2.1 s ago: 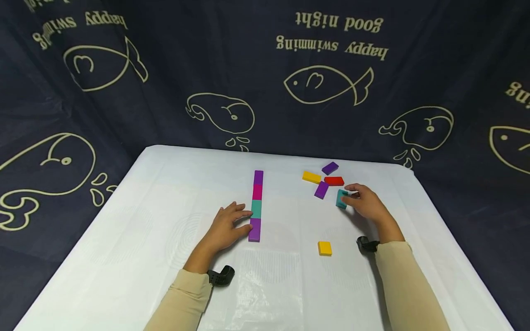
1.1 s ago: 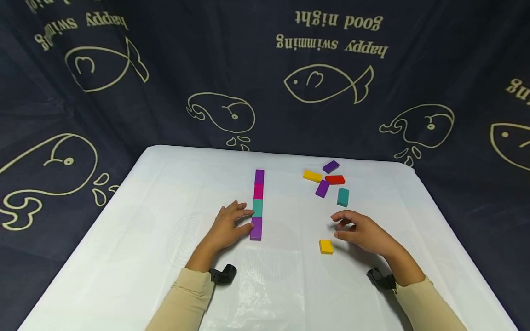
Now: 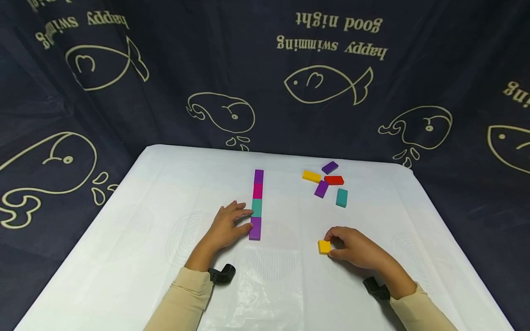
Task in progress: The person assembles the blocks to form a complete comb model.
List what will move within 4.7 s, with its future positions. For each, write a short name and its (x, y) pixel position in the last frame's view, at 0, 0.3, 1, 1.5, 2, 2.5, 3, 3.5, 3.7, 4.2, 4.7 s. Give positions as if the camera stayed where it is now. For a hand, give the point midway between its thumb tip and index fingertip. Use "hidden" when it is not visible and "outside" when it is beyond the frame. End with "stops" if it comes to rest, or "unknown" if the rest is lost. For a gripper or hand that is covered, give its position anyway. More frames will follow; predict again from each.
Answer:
small yellow square block: (325, 247) (316, 242) (281, 234) (262, 239) (257, 245) (254, 245) stops
right hand: (328, 250) (321, 245) (284, 237) (265, 241) (260, 247) (258, 249) (257, 248) (257, 248) (257, 248) (259, 247) (296, 206)

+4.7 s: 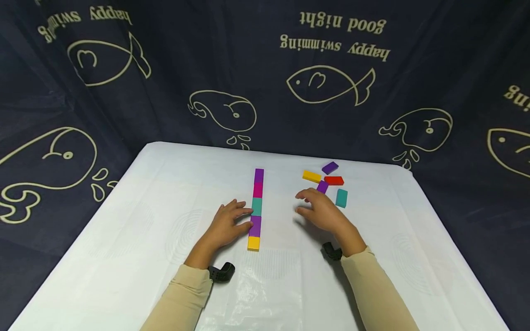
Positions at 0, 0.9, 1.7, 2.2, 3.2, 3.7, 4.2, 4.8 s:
purple rectangular block: (322, 188) (320, 188) (319, 190) (309, 192) (266, 229) (255, 257) (255, 269) (253, 265)
right hand: (297, 206) (323, 187) (323, 189) (311, 194) (267, 233) (256, 258) (255, 270) (255, 268)

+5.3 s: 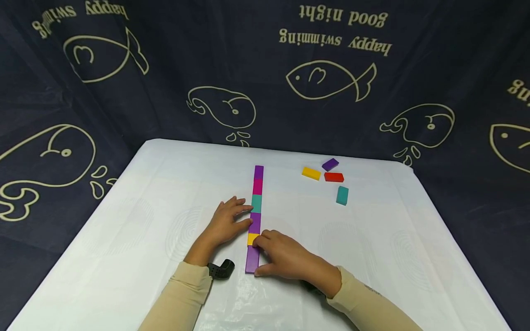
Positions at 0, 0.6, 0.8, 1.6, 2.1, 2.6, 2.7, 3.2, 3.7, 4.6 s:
teal rectangular block: (342, 195) (342, 195) (342, 195) (342, 195) (342, 195) (342, 196) (342, 196) (341, 197) (340, 197) (331, 195)
right hand: (254, 263) (253, 262) (253, 263) (286, 214) (336, 191) (347, 195) (347, 195) (344, 195) (344, 196) (336, 195)

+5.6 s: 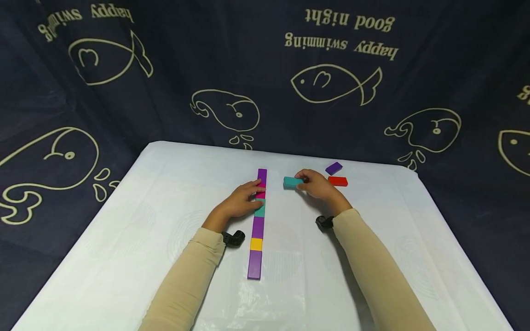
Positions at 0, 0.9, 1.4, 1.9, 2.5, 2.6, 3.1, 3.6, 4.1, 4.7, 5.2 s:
teal rectangular block: (293, 183) (275, 175) stops
right hand: (297, 182) (279, 175) (280, 175) (279, 174) (278, 174) (278, 174) (281, 172) (307, 169) (318, 173) stops

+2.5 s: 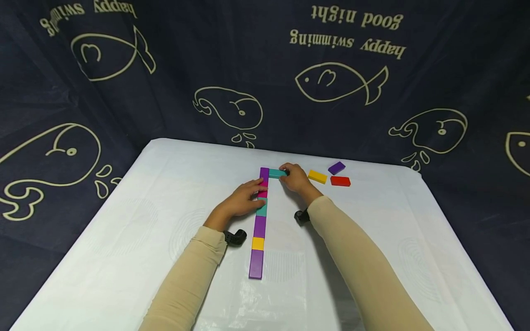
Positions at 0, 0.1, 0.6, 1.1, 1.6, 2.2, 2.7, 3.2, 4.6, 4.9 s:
yellow rectangular block: (317, 176) (317, 176) (317, 176) (317, 176) (316, 175) (316, 176) (315, 176) (310, 174) (279, 183) (278, 183)
right hand: (281, 173) (281, 173) (284, 171) (310, 168) (320, 172) (319, 176) (319, 176) (313, 173) (282, 183) (281, 184)

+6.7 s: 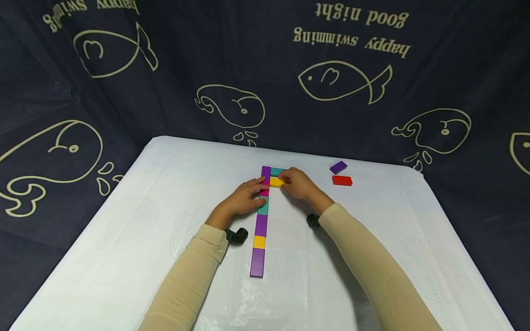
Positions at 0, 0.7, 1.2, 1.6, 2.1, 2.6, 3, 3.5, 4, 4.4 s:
red rectangular block: (342, 180) (342, 180) (342, 180) (342, 180) (341, 181) (341, 180) (341, 180) (340, 181) (333, 180) (327, 179)
right hand: (281, 183) (289, 180) (319, 179) (338, 178) (347, 179) (347, 179) (347, 180) (346, 181) (337, 180) (332, 180)

